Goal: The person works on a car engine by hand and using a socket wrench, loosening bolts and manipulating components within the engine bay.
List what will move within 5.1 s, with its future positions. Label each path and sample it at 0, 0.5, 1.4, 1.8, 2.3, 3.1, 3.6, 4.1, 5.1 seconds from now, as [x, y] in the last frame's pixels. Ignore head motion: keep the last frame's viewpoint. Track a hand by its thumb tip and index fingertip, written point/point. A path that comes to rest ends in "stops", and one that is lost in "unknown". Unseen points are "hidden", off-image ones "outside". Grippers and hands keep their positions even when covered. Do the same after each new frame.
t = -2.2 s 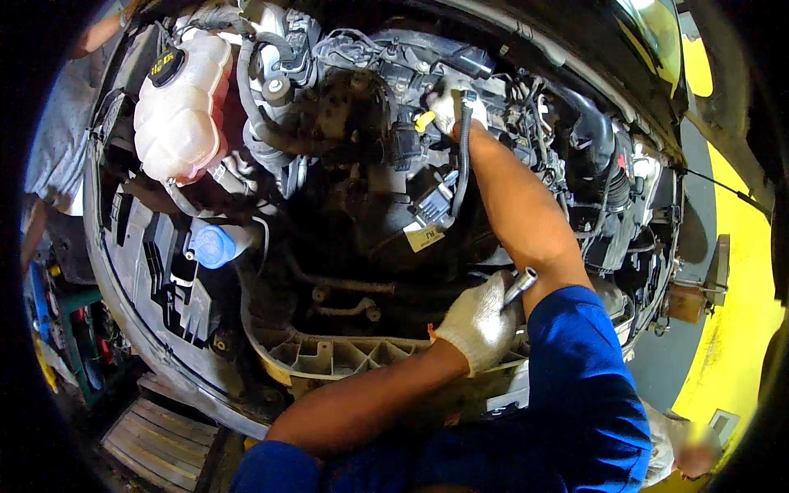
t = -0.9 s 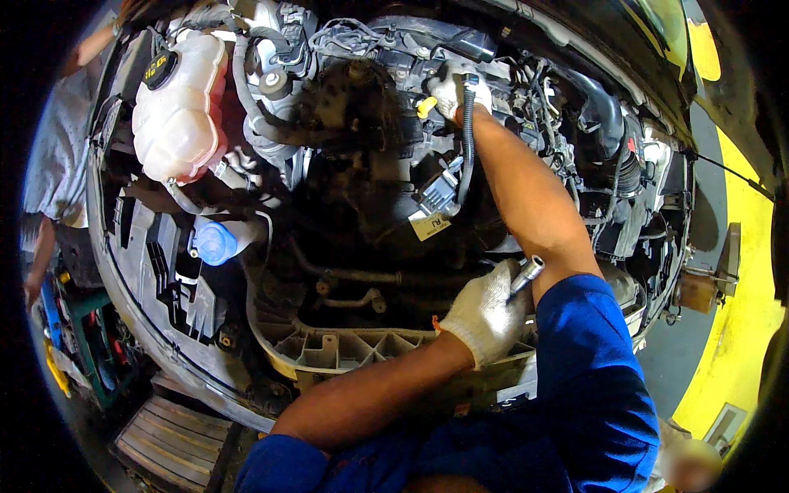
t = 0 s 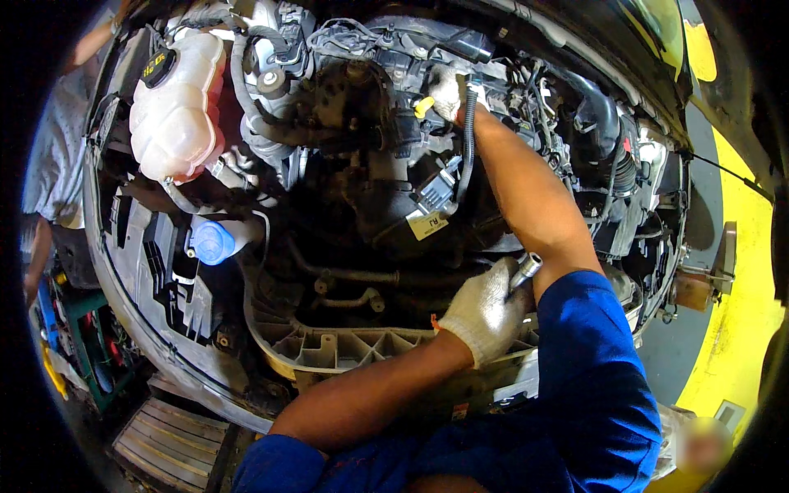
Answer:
metal socket wrench with extension sockets: [521, 274] [518, 273] [513, 273] [510, 271] [518, 275] [508, 266] [489, 247] stops
left hand: [516, 284]/[516, 274] [515, 284]/[514, 274] [519, 281]/[511, 280] [517, 280]/[509, 276] [521, 282]/[516, 278] [517, 274]/[511, 270] [501, 246]/[498, 240] stops
right hand: [425, 82]/[431, 76] [425, 79]/[435, 79] [428, 81]/[431, 76] [419, 81]/[431, 77] [446, 57]/[456, 59] [446, 59]/[447, 54] [400, 75]/[398, 70] [390, 77]/[387, 69] [386, 78]/[377, 71]

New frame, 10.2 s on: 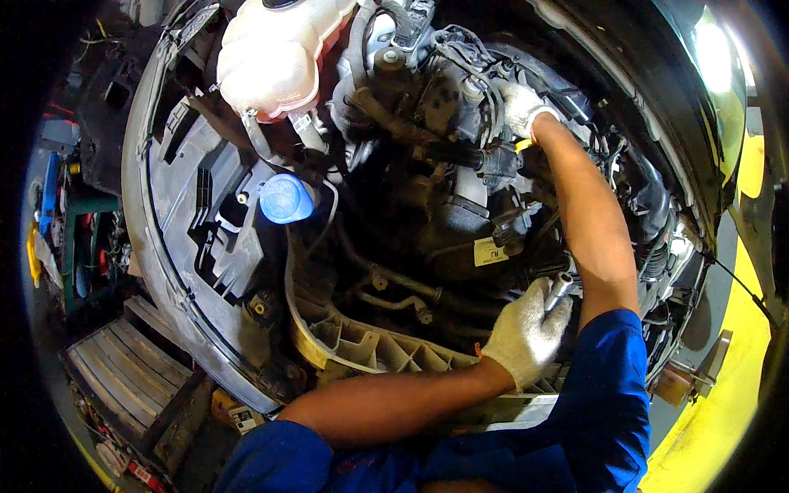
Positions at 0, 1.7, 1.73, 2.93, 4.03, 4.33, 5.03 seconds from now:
metal socket wrench with extension sockets: [556, 295] [553, 292] [554, 293] [555, 290] [594, 412] [598, 441] [416, 448]
left hand: [566, 301]/[557, 296] [565, 302]/[555, 296] [564, 300]/[554, 296] [556, 303]/[555, 299] [582, 325]/[607, 337] [627, 350]/[619, 375] [407, 414]/[422, 397]
right hand: [499, 105]/[491, 99] [503, 105]/[489, 94] [501, 108]/[487, 95] [504, 102]/[487, 88] [563, 395]/[568, 388] [578, 429]/[583, 411] [487, 430]/[489, 427]

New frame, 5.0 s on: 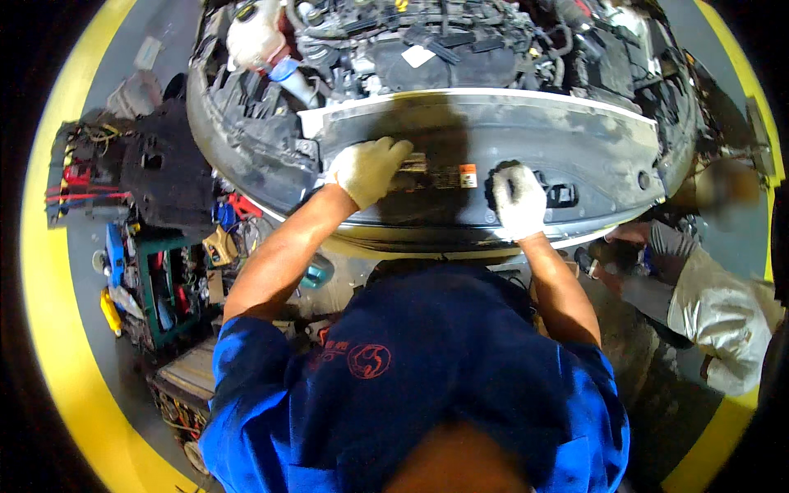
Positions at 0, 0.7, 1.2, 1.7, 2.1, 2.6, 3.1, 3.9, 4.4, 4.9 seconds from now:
metal socket wrench with extension sockets: [397, 168] [395, 174] [383, 174] [383, 159] [388, 164] [374, 166] stops
left hand: [402, 177]/[403, 150] [408, 195]/[407, 150] [390, 196]/[397, 183] [378, 153]/[387, 143] [407, 184]/[405, 155] [435, 216]/[438, 199] [332, 185]/[306, 151] unknown

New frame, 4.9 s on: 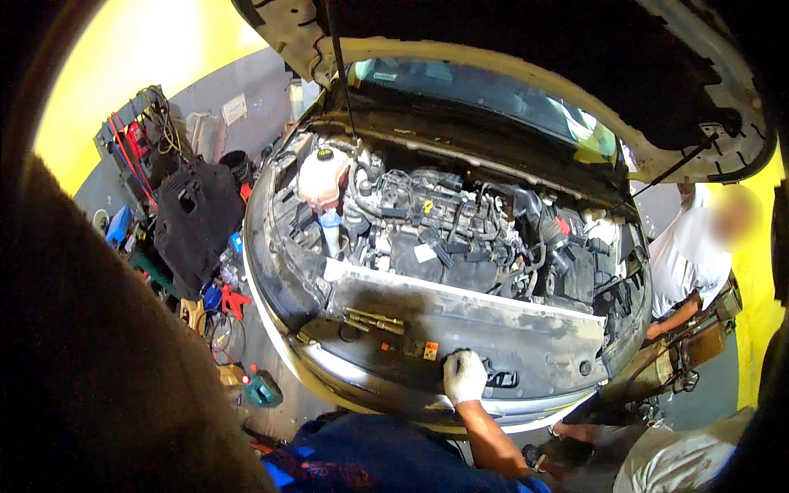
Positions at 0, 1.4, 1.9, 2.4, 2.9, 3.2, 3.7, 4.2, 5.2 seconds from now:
left hand: [294, 307]/[173, 150] [269, 378]/[258, 378] [325, 320]/[320, 306] [332, 326]/[326, 312] [327, 322]/[320, 312] [319, 310]/[313, 300] [316, 309]/[313, 299] [320, 318]/[320, 309] [315, 311]/[311, 306]

